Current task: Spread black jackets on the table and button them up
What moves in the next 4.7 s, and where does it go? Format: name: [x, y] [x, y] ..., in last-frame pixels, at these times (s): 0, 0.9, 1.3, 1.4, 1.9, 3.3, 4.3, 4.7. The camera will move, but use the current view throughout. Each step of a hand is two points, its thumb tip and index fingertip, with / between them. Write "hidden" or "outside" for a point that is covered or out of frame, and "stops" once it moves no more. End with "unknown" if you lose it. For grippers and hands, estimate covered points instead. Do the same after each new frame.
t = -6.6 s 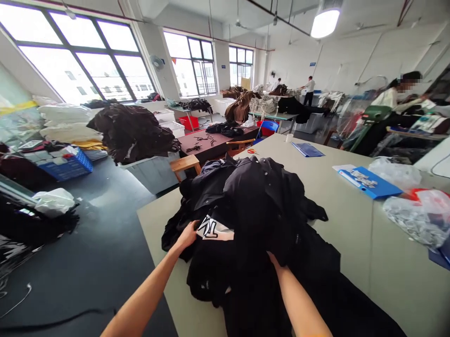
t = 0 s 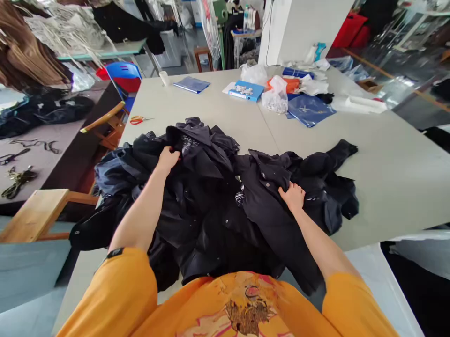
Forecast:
bunch of black jackets with white logo: [285, 206] [271, 213] [271, 209] [272, 208] [271, 208] [283, 213] hidden [272, 320]
black jacket with navy lining: [197, 168] [168, 214] [135, 200] [137, 191] [158, 203] [162, 190] [157, 196] [157, 196]
left hand: [191, 155]/[189, 147] [161, 213]/[155, 215] [54, 155]/[81, 159] [36, 150]/[61, 144] [144, 193]/[141, 179] [179, 222]/[170, 209] [209, 227]/[208, 213] [288, 242]/[276, 233]
right hand: [282, 187]/[290, 182] [279, 189]/[290, 188] [278, 189]/[290, 187] [278, 188]/[290, 187] [279, 188]/[290, 187] [283, 192]/[292, 187] [400, 96]/outside unknown

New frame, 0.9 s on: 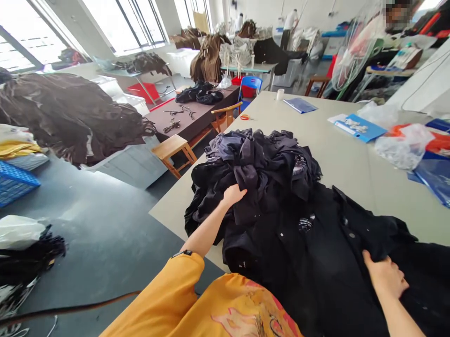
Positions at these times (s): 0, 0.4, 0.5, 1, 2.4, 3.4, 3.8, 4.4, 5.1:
bunch of black jackets with white logo: [337, 262] [340, 258] [341, 259] [339, 257] [360, 276] hidden outside [402, 308] [326, 268]
black jacket with navy lining: [250, 192] [238, 168] [240, 163] [246, 180] [253, 173] [254, 175] [254, 175] [254, 175] [257, 184]
left hand: [244, 188]/[238, 187] [229, 120]/[233, 128] [224, 114]/[231, 116] [242, 167]/[246, 157] [249, 203]/[249, 190] [287, 224]/[292, 213] [422, 307]/[393, 284] [327, 246]/[324, 238] [245, 212]/[253, 211]
right hand: [366, 245]/[381, 256] [366, 245]/[381, 255] [366, 244]/[381, 255] [366, 245]/[381, 255] [370, 253]/[387, 256] unknown

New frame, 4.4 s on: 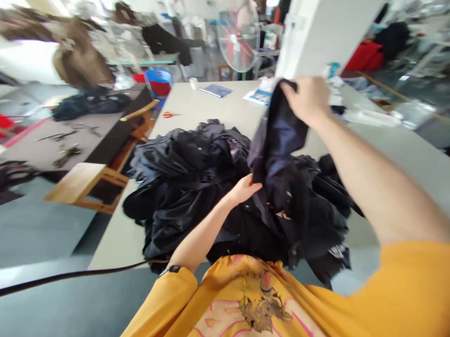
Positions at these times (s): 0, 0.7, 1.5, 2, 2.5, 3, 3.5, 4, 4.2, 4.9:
black jacket with navy lining: [193, 164] [201, 169] [203, 187] [188, 171] [168, 140] [189, 170] [191, 174] [198, 176] [200, 176] [199, 183]
left hand: [261, 184]/[260, 181] [198, 198]/[205, 193] [204, 212]/[199, 199] [102, 175]/[99, 178] outside [192, 216]/[192, 203] [170, 207]/[170, 196] [210, 206]/[209, 190] [202, 208]/[209, 199] [200, 208]/[199, 213]
right hand: [285, 87]/[296, 101] [240, 154]/[239, 156] [223, 178]/[231, 182] [206, 118]/[222, 130] [192, 32]/[182, 56] [214, 184]/[216, 184] [224, 164]/[222, 164] [230, 172]/[226, 169] [233, 176]/[228, 173] [225, 193]/[224, 194]

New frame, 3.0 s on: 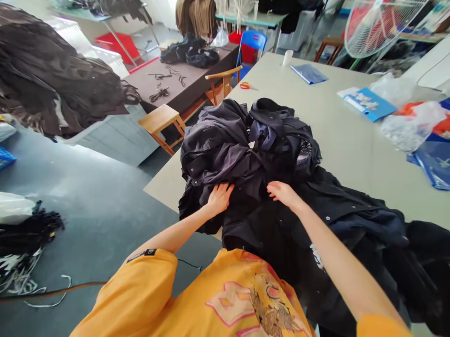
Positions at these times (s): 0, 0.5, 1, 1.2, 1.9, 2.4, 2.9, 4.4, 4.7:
black jacket with navy lining: [246, 154] [248, 162] [253, 167] [255, 167] [252, 174] [250, 177] [251, 175] [209, 171] [191, 141]
left hand: [229, 200]/[234, 188] [217, 182]/[220, 172] [251, 202]/[258, 187] [242, 199]/[252, 194] [243, 200]/[239, 204] [230, 189]/[230, 177] [232, 175]/[236, 167] [203, 169]/[202, 170] [147, 11]/[149, 11]
right hand: [265, 184]/[266, 183] [294, 173]/[290, 170] [292, 182]/[288, 177] [292, 188]/[288, 182] [279, 205]/[274, 203] [258, 225]/[255, 227] [258, 225]/[255, 226] [213, 158]/[216, 178] [206, 157]/[201, 187]

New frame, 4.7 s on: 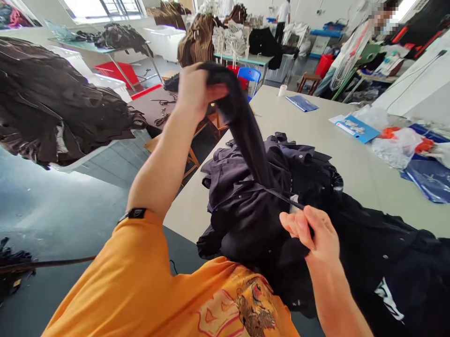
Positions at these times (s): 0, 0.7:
black jacket with navy lining: [253, 178] [253, 192]
left hand: [223, 72]/[223, 72] [253, 183]/[249, 193]
right hand: [308, 206]/[304, 235] [278, 188]/[272, 188]

